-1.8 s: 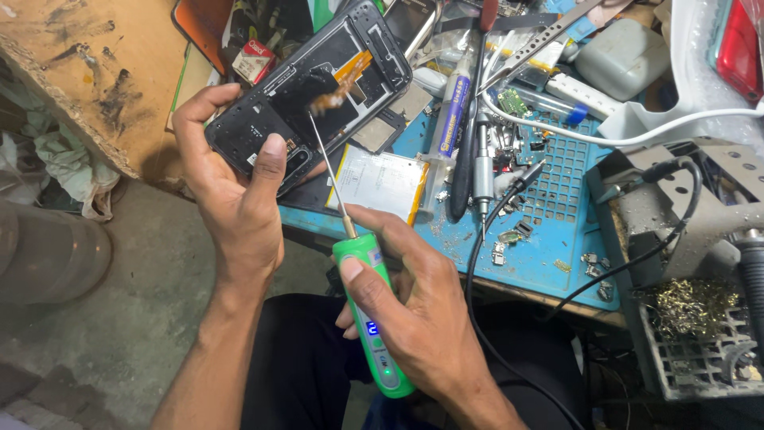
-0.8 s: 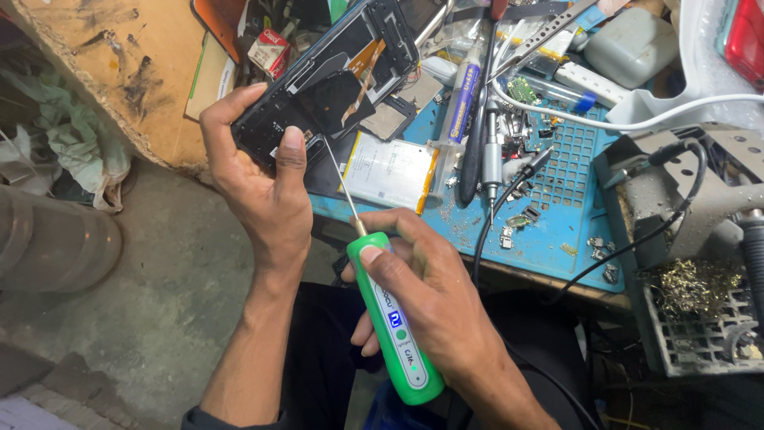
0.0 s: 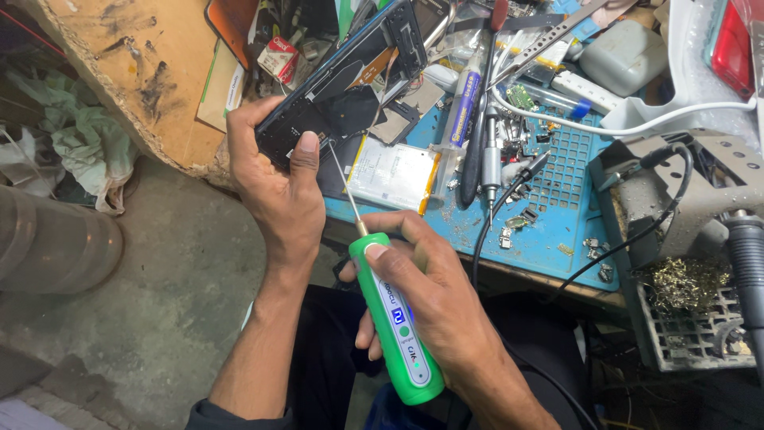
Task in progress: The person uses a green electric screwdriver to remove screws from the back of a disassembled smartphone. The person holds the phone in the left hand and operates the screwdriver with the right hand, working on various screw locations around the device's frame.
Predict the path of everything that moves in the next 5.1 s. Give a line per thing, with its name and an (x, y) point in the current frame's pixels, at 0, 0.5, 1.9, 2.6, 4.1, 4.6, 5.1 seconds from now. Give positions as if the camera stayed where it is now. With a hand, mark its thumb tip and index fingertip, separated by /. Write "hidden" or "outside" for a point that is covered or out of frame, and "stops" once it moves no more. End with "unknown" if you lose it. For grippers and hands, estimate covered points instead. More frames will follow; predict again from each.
black disassembled smartphone: (340, 86) (340, 83) (336, 110) stops
left hand: (315, 128)/(288, 113) (313, 127)/(285, 111) (286, 100)/(272, 49) (275, 99)/(279, 64) stops
right hand: (373, 248)/(361, 230) (373, 245)/(362, 228) (362, 274)/(365, 249) (349, 260)/(350, 245) (351, 268)/(350, 247) (348, 268)/(347, 246) (356, 267)/(357, 244)

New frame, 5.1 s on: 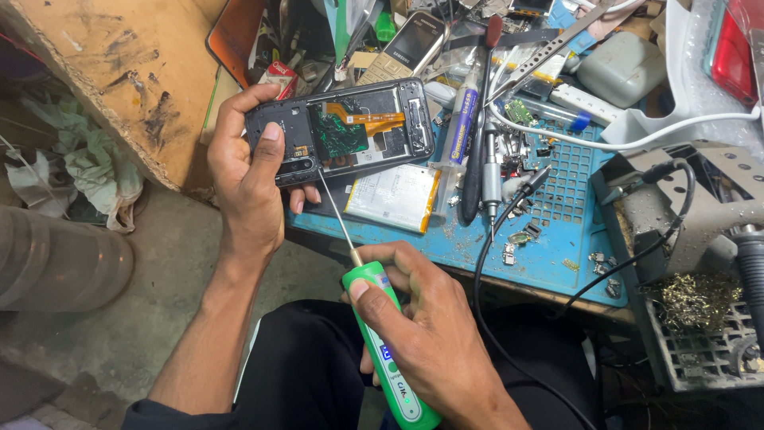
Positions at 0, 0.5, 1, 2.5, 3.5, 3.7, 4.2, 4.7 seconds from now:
right hand: (357, 289)/(359, 263) (349, 282)/(352, 254) (351, 281)/(353, 253) (348, 276)/(351, 253) (350, 289)/(357, 256) stops

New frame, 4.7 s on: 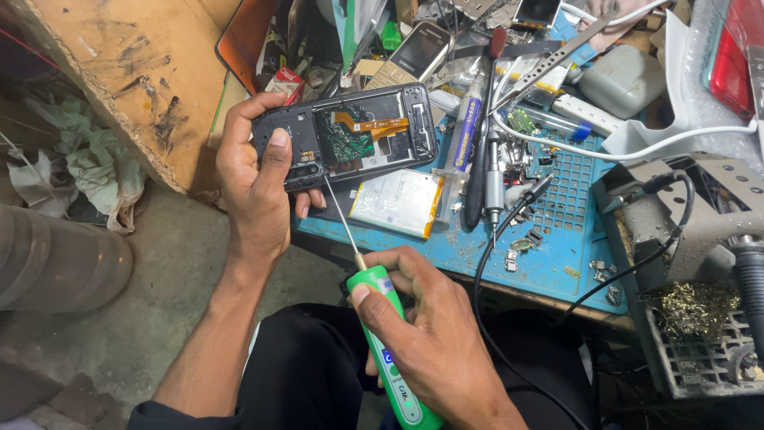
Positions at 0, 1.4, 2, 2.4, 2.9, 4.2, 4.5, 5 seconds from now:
green electric screwdriver: (377, 296) (369, 300) (359, 303) (361, 302) (366, 300) (368, 301) stops
right hand: (356, 293)/(362, 267) (343, 293)/(347, 273) (334, 300)/(338, 283) (339, 301)/(343, 277) (342, 295)/(348, 277) (347, 298)/(350, 272) (358, 296)/(362, 270) (353, 298)/(357, 270)

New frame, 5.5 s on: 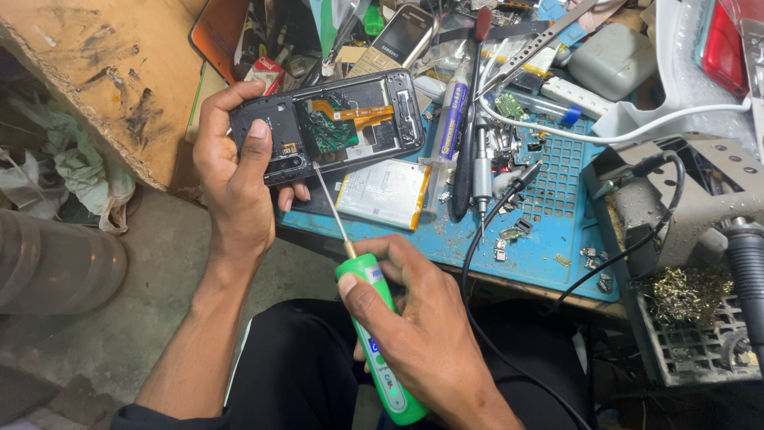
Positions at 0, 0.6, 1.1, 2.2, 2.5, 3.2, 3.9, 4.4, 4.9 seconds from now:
right hand: (336, 274)/(346, 252) (338, 288)/(350, 233) (340, 291)/(347, 239) (344, 285)/(352, 242) (342, 282)/(349, 241) (336, 276)/(343, 242) (337, 279)/(346, 247) stops

